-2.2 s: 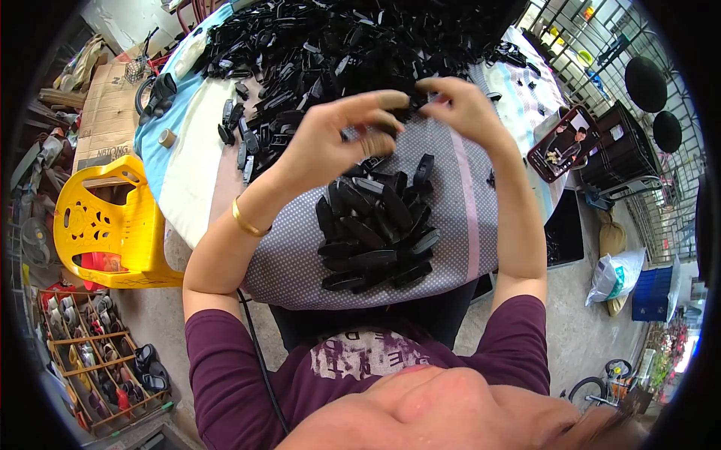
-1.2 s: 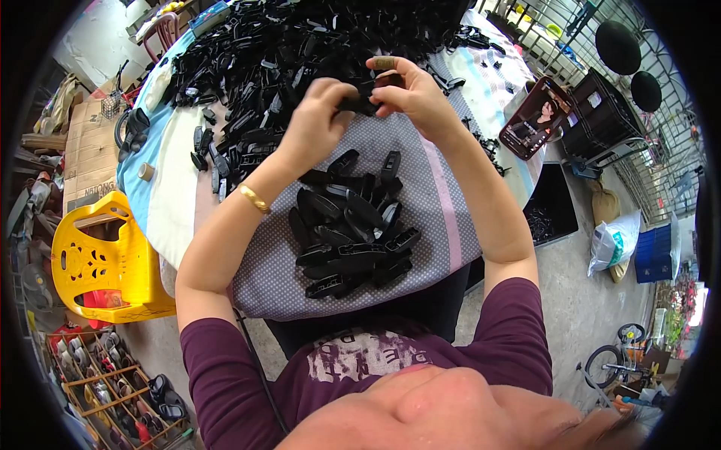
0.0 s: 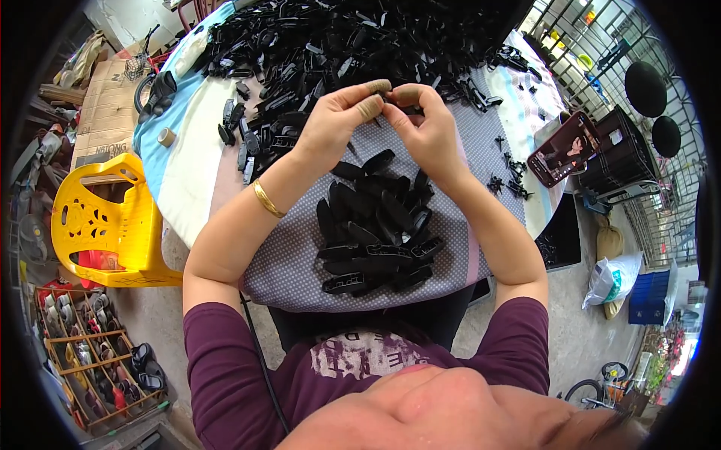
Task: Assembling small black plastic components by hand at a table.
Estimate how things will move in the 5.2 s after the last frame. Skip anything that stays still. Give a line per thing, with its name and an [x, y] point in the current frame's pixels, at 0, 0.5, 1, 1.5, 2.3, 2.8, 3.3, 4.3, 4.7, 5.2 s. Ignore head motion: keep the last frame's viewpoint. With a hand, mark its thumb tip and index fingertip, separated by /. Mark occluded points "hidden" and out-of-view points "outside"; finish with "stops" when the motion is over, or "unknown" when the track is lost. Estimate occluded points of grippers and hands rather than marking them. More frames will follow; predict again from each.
black oval plastic shell: hidden hidden [418, 115] [392, 101] [384, 96] [392, 96] [394, 125] hidden hidden hidden
left hand: [376, 100]/[386, 86] [372, 100]/[381, 86] [403, 120]/[413, 110] [387, 94]/[393, 85] [384, 105]/[391, 86] [378, 90]/[388, 76] [397, 119]/[408, 101] [394, 92]/[404, 82] [381, 95]/[390, 82] [380, 91]/[390, 74]
right hand: [387, 104]/[394, 98] [378, 131]/[386, 124] [461, 102]/[463, 97] [463, 81]/[462, 70] [404, 96]/[392, 92] [391, 108]/[393, 97] [414, 128]/[405, 104] [432, 79]/[425, 73] [409, 93]/[404, 90] [388, 110]/[389, 107]

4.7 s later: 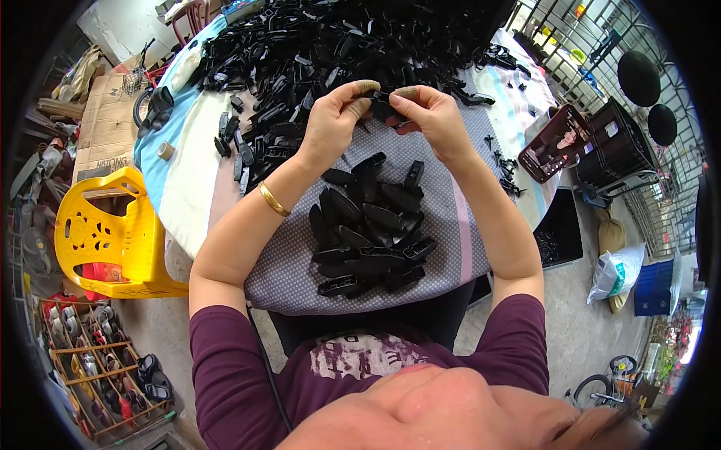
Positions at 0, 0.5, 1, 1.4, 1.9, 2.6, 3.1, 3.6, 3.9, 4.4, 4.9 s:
black oval plastic shell: hidden hidden hidden hidden [398, 118] [383, 102] [382, 103] [385, 106] [389, 103] [446, 184] [446, 184]
left hand: [366, 101]/[375, 88] [364, 98]/[374, 80] [365, 104]/[381, 95] [402, 168]/[422, 140] [384, 126]/[392, 111] [374, 105]/[371, 77] [374, 99]/[371, 71] [373, 99]/[385, 84] [376, 100]/[388, 83] [408, 145]/[422, 134] [387, 94]/[391, 87]
right hand: [393, 98]/[388, 95] [374, 115]/[375, 112] [367, 127]/[388, 130] [432, 94]/[434, 87] [437, 100]/[442, 87] [394, 103]/[383, 95] [388, 106]/[387, 94] [374, 123]/[376, 117] [378, 120]/[381, 100] [434, 98]/[434, 89] [432, 92]/[437, 82]

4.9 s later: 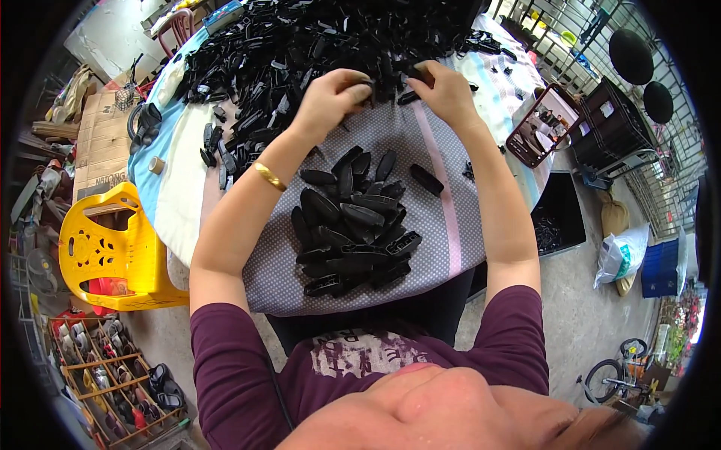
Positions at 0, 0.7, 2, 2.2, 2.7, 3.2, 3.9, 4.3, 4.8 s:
black oval plastic shell: [366, 94] [347, 94] [415, 194] [415, 194] [415, 194] [415, 194] [415, 194] [415, 194] hidden
left hand: [360, 90]/[365, 83] [346, 97]/[351, 79] [334, 111]/[344, 99] [340, 110]/[347, 103] [350, 105]/[346, 88] [351, 96]/[355, 77] [348, 95]/[360, 83] [389, 152]/[401, 135] [375, 108]/[375, 93]
right hand: [408, 84]/[413, 73] [363, 107]/[362, 86] [408, 108]/[412, 99] [393, 110]/[404, 99] [365, 102]/[367, 80] [363, 105]/[362, 80] [365, 119]/[361, 108] [424, 92]/[425, 83] [395, 79]/[399, 67]

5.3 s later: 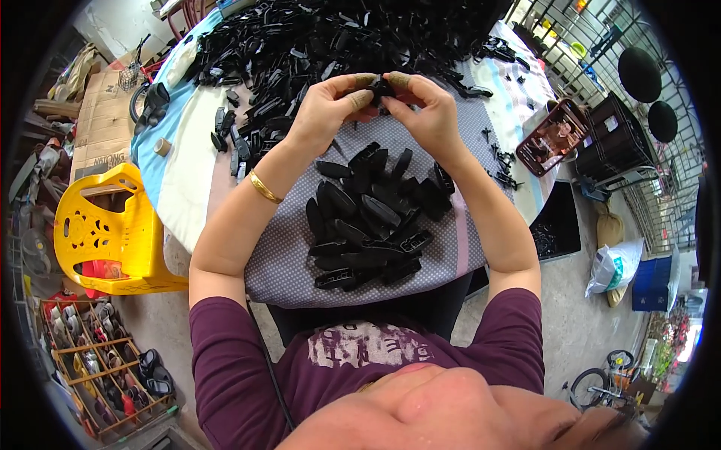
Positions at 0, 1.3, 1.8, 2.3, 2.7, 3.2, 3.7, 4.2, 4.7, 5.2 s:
black oval plastic shell: [380, 91] [377, 107] hidden hidden hidden hidden hidden hidden hidden hidden
black oval plastic shell: hidden hidden [408, 98] [401, 78] [357, 89] [353, 104] [366, 95] [368, 101] [366, 107] hidden
small black plastic clip: hidden hidden [466, 90] [420, 80] [376, 91] [377, 100] [377, 98] hidden hidden hidden
left hand: [368, 94]/[372, 77] [379, 103]/[388, 84] [406, 95]/[408, 92] [405, 89]/[402, 73] [368, 107]/[367, 79] [347, 90]/[348, 77] [355, 106]/[360, 92] [363, 105]/[364, 84] [353, 101]/[364, 86] [392, 155]/[408, 137]
right hand: [385, 101]/[384, 77] [404, 96]/[398, 89] [467, 99]/[467, 90] [432, 76]/[440, 66] [382, 98]/[379, 81] [376, 111]/[375, 88] [372, 110]/[374, 86] [371, 113]/[373, 93] [363, 126]/[362, 111] [395, 110]/[392, 99]

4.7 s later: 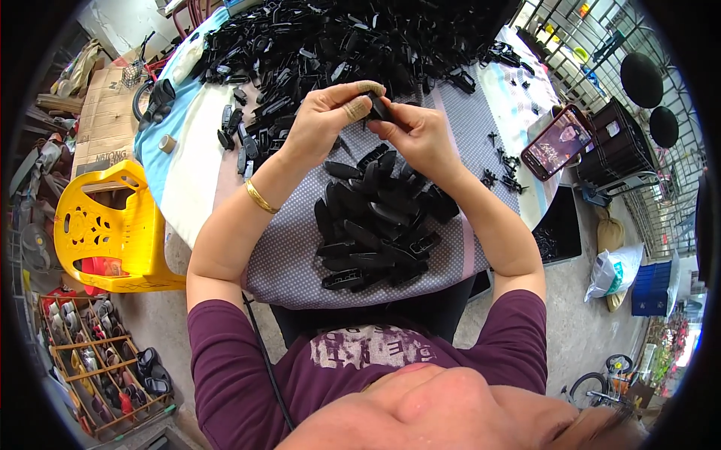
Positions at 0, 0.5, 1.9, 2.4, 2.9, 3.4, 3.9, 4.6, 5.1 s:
black oval plastic shell: hidden hidden [372, 101] [377, 100] [379, 114] hidden hidden hidden hidden
black oval plastic shell: hidden hidden hidden hidden hidden hidden [350, 130] [366, 116] [370, 116]
left hand: [367, 102]/[377, 87] [403, 157]/[418, 139] [365, 105]/[366, 83] [363, 105]/[365, 83] [369, 108]/[378, 92] [418, 226]/[445, 197] [337, 136]/[342, 125] [363, 123]/[362, 101] [360, 123]/[361, 102]
right hand: [374, 127]/[374, 112] [405, 112]/[402, 101] [383, 114]/[385, 90] [384, 118]/[386, 98] [371, 133]/[376, 124] [460, 86]/[463, 71] [413, 114]/[411, 102] [385, 105]/[375, 102] [381, 105]/[369, 105]

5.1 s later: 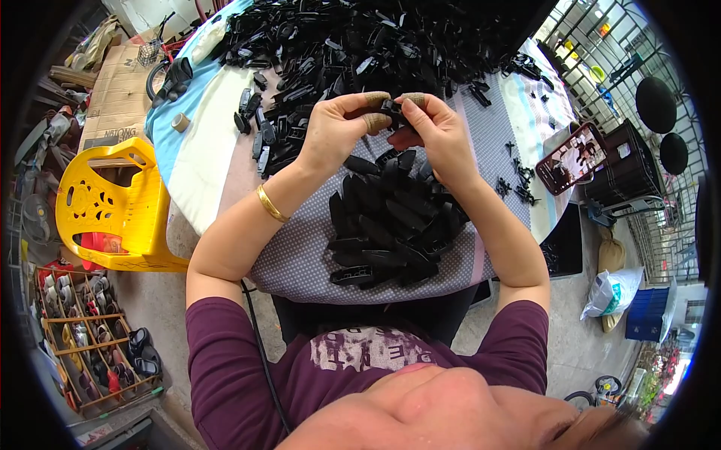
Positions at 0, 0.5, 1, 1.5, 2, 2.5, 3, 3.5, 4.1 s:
black oval plastic shell: [393, 114] [390, 112] [390, 113] [394, 137] hidden hidden hidden hidden hidden
black oval plastic shell: hidden hidden hidden hidden hidden [349, 119] [389, 108] [386, 110] [407, 159]
small black plastic clip: hidden hidden hidden hidden [463, 95] [401, 104] hidden hidden hidden
left hand: [383, 119]/[385, 98] [381, 118]/[385, 96] [374, 106]/[384, 89] [393, 153]/[409, 120] [342, 128]/[360, 115] [334, 113]/[339, 105] [379, 112]/[377, 89] [373, 106]/[382, 88] [408, 177]/[422, 147]
right hand: [406, 103]/[394, 102] [405, 105]/[396, 103] [382, 129]/[391, 113] [420, 113]/[414, 99] [468, 99]/[468, 91] [411, 108]/[405, 94] [403, 108]/[388, 99] [388, 118]/[393, 102] [466, 90]/[459, 75]

